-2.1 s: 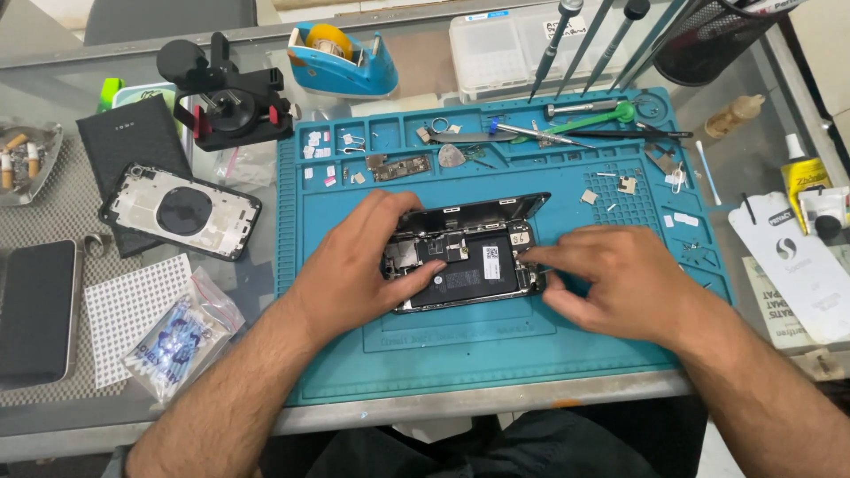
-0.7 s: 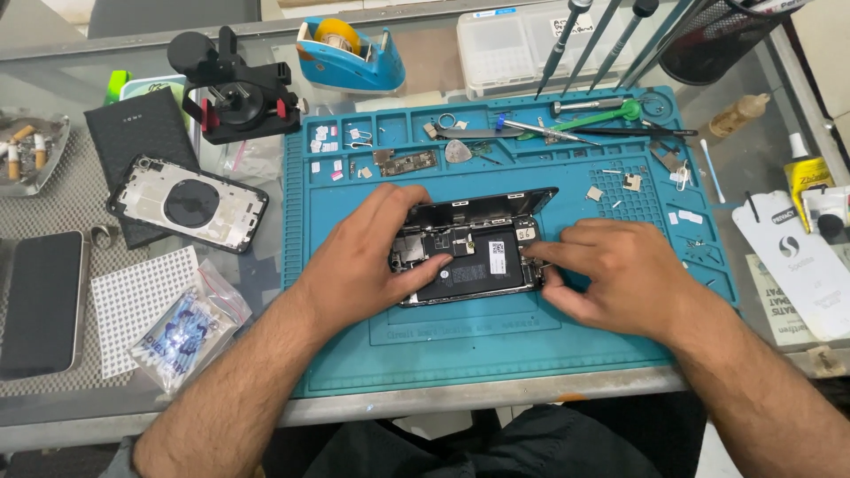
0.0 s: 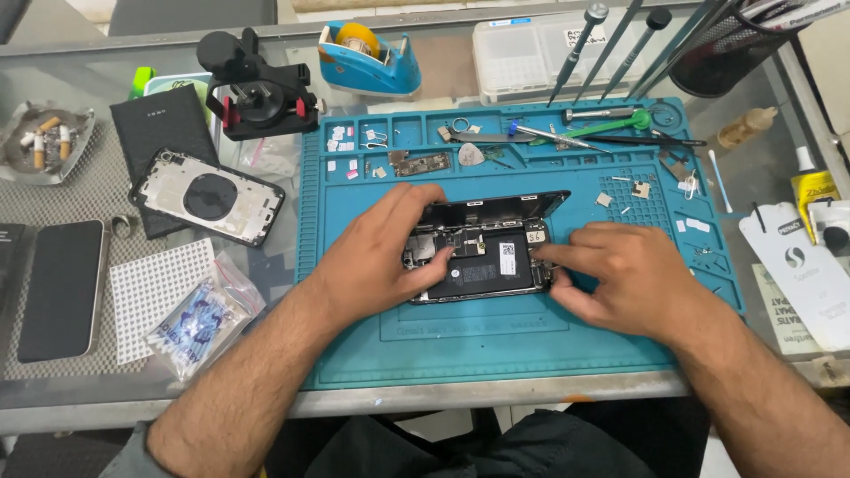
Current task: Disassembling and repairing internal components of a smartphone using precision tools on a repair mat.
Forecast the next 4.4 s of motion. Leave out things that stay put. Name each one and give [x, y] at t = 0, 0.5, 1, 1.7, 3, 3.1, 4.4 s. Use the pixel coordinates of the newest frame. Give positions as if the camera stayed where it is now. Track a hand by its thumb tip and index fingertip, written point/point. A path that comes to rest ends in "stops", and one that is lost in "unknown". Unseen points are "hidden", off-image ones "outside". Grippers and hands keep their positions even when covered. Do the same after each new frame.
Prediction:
left hand: [449, 251]/[445, 202] [428, 247]/[446, 197] [432, 245]/[446, 195] [438, 247]/[442, 201] [440, 251]/[443, 206] [445, 251]/[444, 205] [433, 240]/[439, 207]
right hand: [557, 273]/[538, 256] [556, 269]/[539, 256] [551, 275]/[538, 257] [576, 225]/[573, 213] [586, 235]/[571, 234] [606, 215]/[594, 213] [637, 139]/[616, 128]

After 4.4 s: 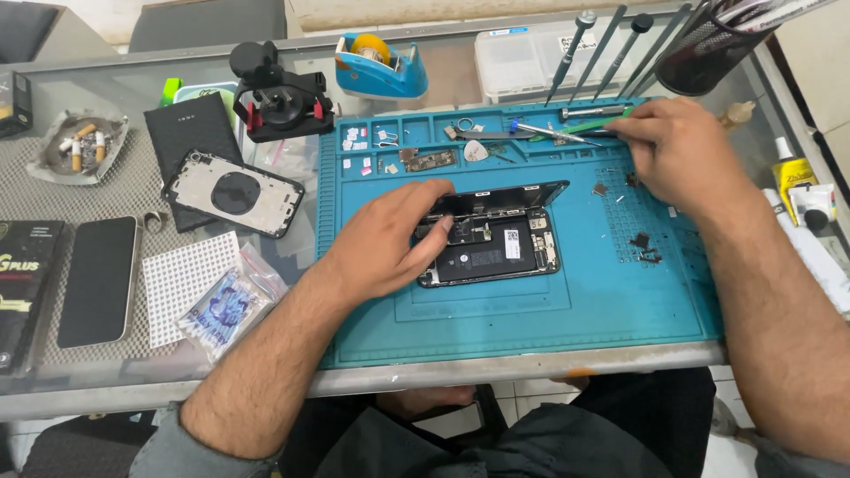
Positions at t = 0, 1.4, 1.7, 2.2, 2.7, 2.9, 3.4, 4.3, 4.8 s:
silver precision screwdriver: [567, 57] [567, 57] [567, 57] [567, 57] [558, 54] [559, 58] [581, 24] [494, 199] [489, 198]
silver metal tweezers: hidden [624, 153] [628, 156] [602, 163] stops
left hand: [446, 222]/[451, 194] [450, 231]/[451, 195] [449, 231]/[451, 194] [449, 232]/[450, 193] [441, 227]/[449, 193] [442, 228]/[448, 191] [438, 229]/[449, 191] [427, 230]/[450, 188] [427, 229]/[449, 188]
right hand: [629, 133]/[609, 124] [615, 162]/[604, 149] [611, 164]/[602, 151] [593, 100]/[589, 67] [545, 77]/[555, 65] [543, 73]/[559, 66] [559, 30]/[571, 11] [476, 229]/[502, 163] [474, 218]/[497, 162]

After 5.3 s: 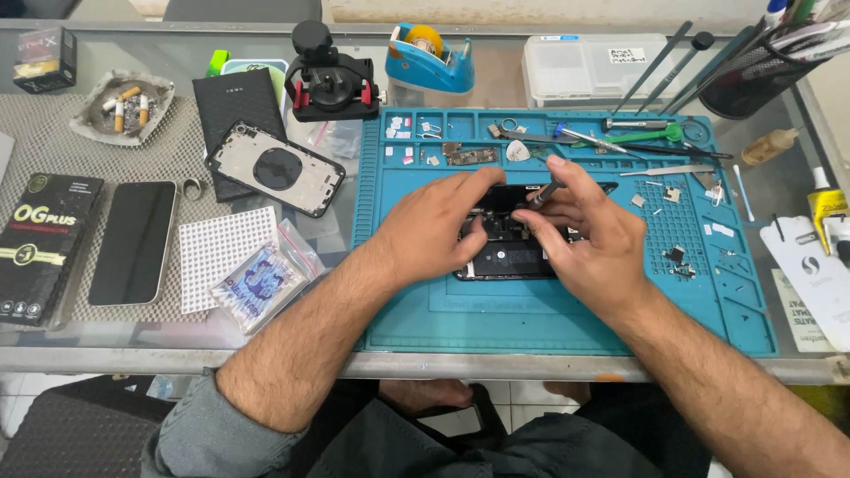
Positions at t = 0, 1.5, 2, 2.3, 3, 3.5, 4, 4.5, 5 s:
silver precision screwdriver: [542, 197] [540, 201] [538, 200] [573, 195] [728, 194] [726, 189] [701, 171] [709, 184] [750, 174]
right hand: [519, 217]/[553, 164] [546, 211]/[550, 163] [532, 217]/[549, 162] [550, 217]/[605, 157] [699, 206]/[704, 189] [694, 203]/[704, 188] [669, 186]/[678, 170] [685, 196]/[693, 181] [714, 180]/[723, 162]

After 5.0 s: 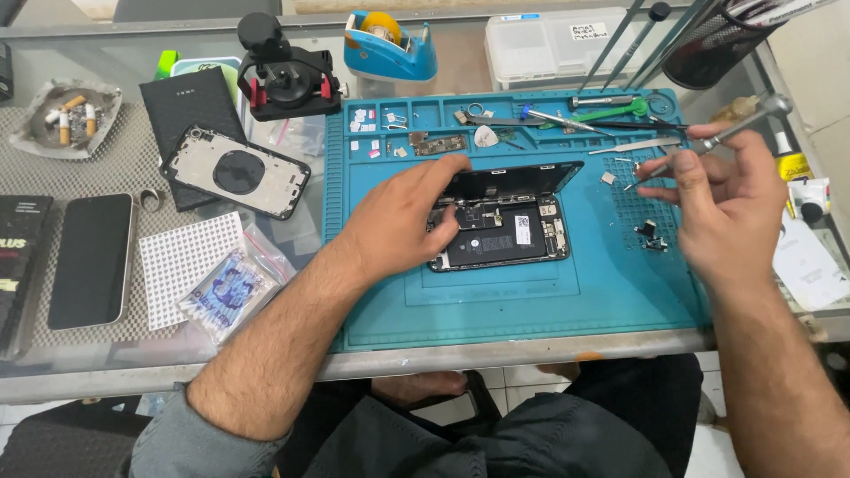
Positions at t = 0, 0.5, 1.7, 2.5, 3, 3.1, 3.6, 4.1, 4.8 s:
silver precision screwdriver: [711, 143] [521, 159] [501, 173] [491, 181] [497, 175] [496, 175] [510, 172] [703, 151] [693, 169]
left hand: [447, 212]/[465, 173] [443, 209]/[465, 170] [454, 196]/[464, 157] [453, 192]/[462, 164] [452, 193]/[462, 162] [453, 192]/[461, 162] [453, 190]/[462, 161] [457, 192]/[460, 167] [459, 194]/[460, 166]
right hand: [676, 152]/[684, 134] [506, 198]/[551, 108] [492, 190]/[514, 137] [493, 189]/[505, 145] [499, 184]/[510, 134] [503, 185]/[511, 134] [499, 193]/[535, 135] [666, 169]/[684, 140] [673, 182]/[685, 164]

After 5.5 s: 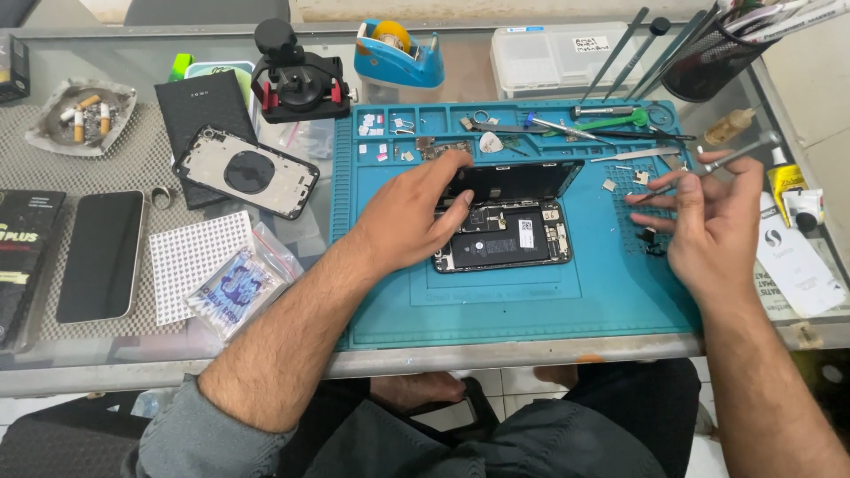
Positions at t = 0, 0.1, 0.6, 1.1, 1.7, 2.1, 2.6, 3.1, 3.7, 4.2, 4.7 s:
silver precision screwdriver: [704, 170] [713, 168] [529, 160] [506, 185] [501, 187] stops
left hand: [467, 195]/[470, 168] [467, 195]/[470, 168] [450, 213]/[470, 167] [442, 216]/[470, 168] stops
right hand: [685, 174]/[700, 161] [687, 176]/[704, 159] [506, 197]/[553, 113] [486, 217]/[516, 153] [493, 213]/[511, 146] [493, 215]/[511, 150] [492, 219]/[507, 154] [493, 219]/[504, 158] [489, 211]/[503, 161] [497, 212]/[497, 168] [496, 218]/[516, 154]

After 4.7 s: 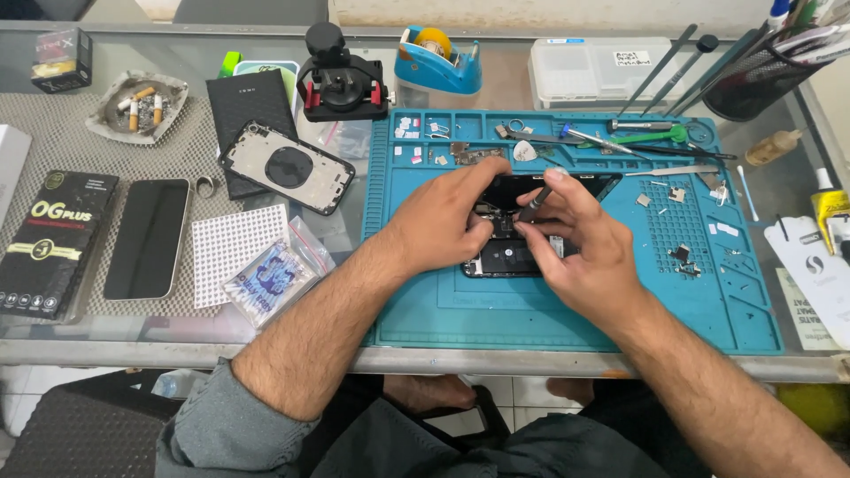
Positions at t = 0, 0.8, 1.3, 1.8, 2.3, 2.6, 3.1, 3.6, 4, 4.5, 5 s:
silver precision screwdriver: [537, 202] [732, 177] [741, 179] [583, 183] [525, 202] [525, 201] [515, 207] [516, 205] [517, 205] [651, 197] [722, 184]
right hand: [528, 227]/[555, 164] [689, 200]/[703, 179] [712, 192]/[726, 171] [555, 214]/[593, 141] [506, 231]/[544, 169] [505, 232]/[541, 167] [500, 234]/[527, 174] [510, 225]/[531, 168] [506, 230]/[534, 165] [609, 221]/[698, 143] [690, 205]/[710, 183]

